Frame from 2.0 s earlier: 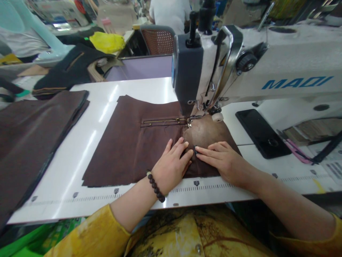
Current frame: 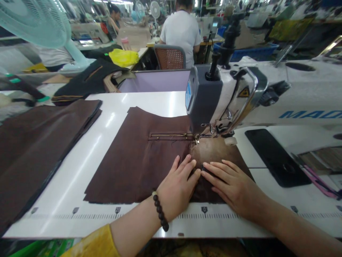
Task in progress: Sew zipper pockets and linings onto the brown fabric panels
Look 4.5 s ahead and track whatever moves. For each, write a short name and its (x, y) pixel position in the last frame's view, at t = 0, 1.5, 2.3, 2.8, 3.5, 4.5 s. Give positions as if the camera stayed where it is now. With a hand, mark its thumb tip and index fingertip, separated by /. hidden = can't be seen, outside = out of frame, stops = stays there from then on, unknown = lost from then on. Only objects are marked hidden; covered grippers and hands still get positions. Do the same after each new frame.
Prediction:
brown fabric panel with zipper: (163, 157) (162, 142) (164, 136) (164, 132) (164, 126) (160, 120)
left hand: (194, 180)/(200, 172) (193, 157)/(198, 153) (191, 161)/(199, 158) (192, 155)/(198, 153) (192, 145)/(192, 148) (187, 139)/(184, 125)
right hand: (216, 184)/(201, 174) (210, 160)/(199, 152) (206, 172)/(199, 164) (204, 166)/(197, 158) (205, 164)/(200, 152) (209, 158)/(203, 149)

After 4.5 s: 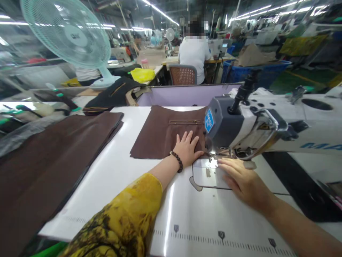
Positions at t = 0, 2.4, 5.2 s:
brown fabric panel with zipper: (175, 134) (167, 217) (164, 224)
left hand: (201, 154)/(198, 140) (192, 171)/(191, 172) outside/(186, 236)
right hand: (225, 176)/(218, 166) (245, 211)/(236, 190) (196, 241)/(179, 215)

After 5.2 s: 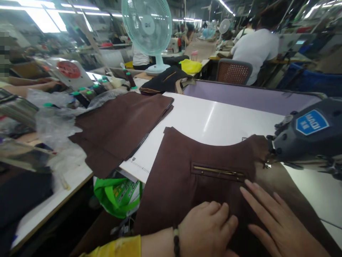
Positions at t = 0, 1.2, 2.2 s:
brown fabric panel with zipper: (214, 200) (205, 192) (206, 189)
left hand: outside/(235, 220) (187, 172)/(186, 162) (191, 170)/(186, 159)
right hand: (252, 228)/(241, 198) (226, 203)/(226, 179) (224, 201)/(228, 175)

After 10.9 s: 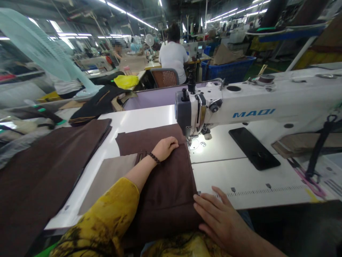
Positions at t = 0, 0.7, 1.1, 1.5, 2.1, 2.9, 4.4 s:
brown zipper pocket with beige lining: (142, 178) (144, 172) (145, 172) (146, 171) (145, 171) (144, 173) (148, 172)
left hand: (178, 145)/(178, 147) (179, 145)/(178, 147) (180, 145)/(177, 147) (180, 146)/(178, 146) (180, 146)/(177, 147) (186, 162)/(184, 148) (192, 162)/(191, 148)
right hand: (201, 219)/(195, 208) (193, 202)/(190, 191) (193, 198)/(191, 189) (192, 199)/(191, 189) (192, 199)/(192, 189) (199, 201)/(195, 193) (208, 200)/(195, 195)

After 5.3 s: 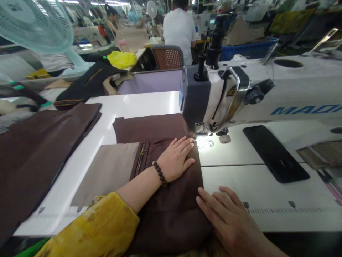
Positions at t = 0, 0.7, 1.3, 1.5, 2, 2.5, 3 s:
plain brown fabric panel: (152, 175) (151, 189) (153, 186) (154, 180) (156, 165) (154, 149) (155, 141)
brown zipper pocket with beige lining: (142, 170) (141, 174) (141, 171) (143, 163) (147, 146) (148, 134) (149, 126)
left hand: (194, 158)/(194, 144) (190, 202)/(200, 193) (190, 200)/(199, 192) unknown
right hand: (211, 215)/(198, 200) (226, 254)/(206, 234) (209, 249)/(202, 231) (206, 240)/(201, 221) (199, 208)/(195, 189) (195, 181)/(193, 167) (196, 167)/(192, 156)

